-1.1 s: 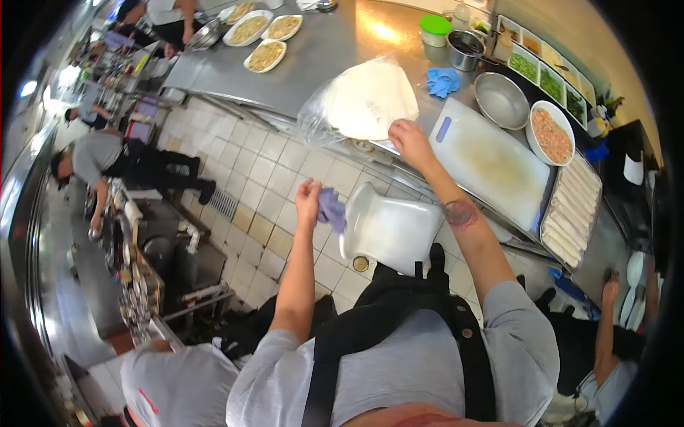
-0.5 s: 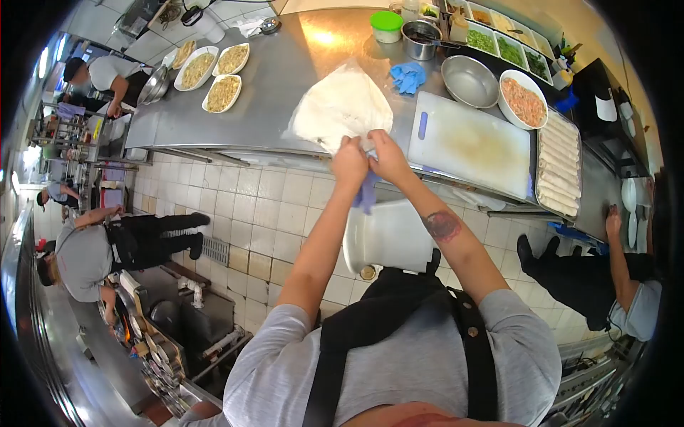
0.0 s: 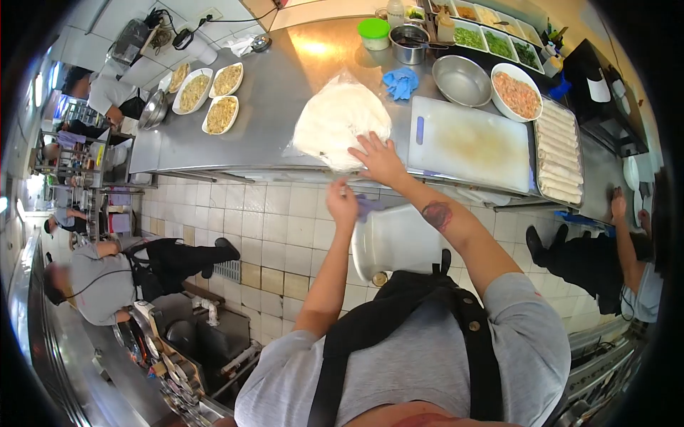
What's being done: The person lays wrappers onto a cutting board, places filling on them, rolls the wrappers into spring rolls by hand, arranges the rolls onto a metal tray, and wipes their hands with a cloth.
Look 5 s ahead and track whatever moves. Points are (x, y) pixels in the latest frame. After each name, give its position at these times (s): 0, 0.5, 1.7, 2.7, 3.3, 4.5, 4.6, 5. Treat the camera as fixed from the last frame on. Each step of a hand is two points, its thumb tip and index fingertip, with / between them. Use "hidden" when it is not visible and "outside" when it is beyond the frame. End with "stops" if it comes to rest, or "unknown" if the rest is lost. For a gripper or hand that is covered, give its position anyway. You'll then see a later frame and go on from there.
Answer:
plastic bag of wrappers: (341, 123) (343, 113) (476, 147) stops
purple cloth: (364, 205) (355, 169) (364, 272) (380, 360) (422, 301) (379, 206) (408, 194) (440, 153)
white plastic stool: (395, 242) (395, 242) (395, 242) (412, 239) (475, 248) (498, 250) stops
left hand: (347, 184)/(344, 177) (341, 137)/(341, 141) (359, 268)/(351, 268) (371, 366)/(363, 366) (412, 314)/(403, 311) (371, 187)/(378, 185) (387, 176)/(396, 172) (416, 131)/(427, 131)
right hand: (363, 173)/(352, 150) (364, 154)/(359, 139) (532, 170)/(535, 170) (455, 224)/(450, 231) (500, 239)/(505, 236) (515, 170)/(534, 178) (514, 172)/(530, 176) (503, 184)/(518, 188)

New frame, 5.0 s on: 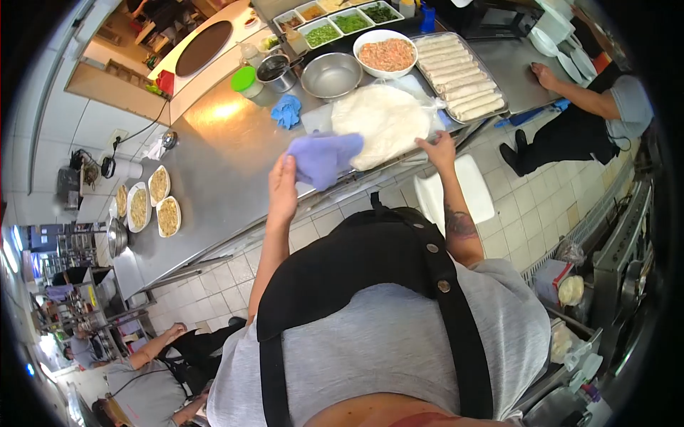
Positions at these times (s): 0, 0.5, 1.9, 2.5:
purple cloth: (323, 157) (334, 174) (333, 172) (321, 163)
left hand: (290, 155)/(304, 147) (300, 159)/(315, 159) (334, 152)/(330, 152) (312, 149)/(327, 141)
right hand: (417, 138)/(434, 132) (399, 122)/(412, 113) (323, 216)/(300, 203) (325, 122)/(311, 120)

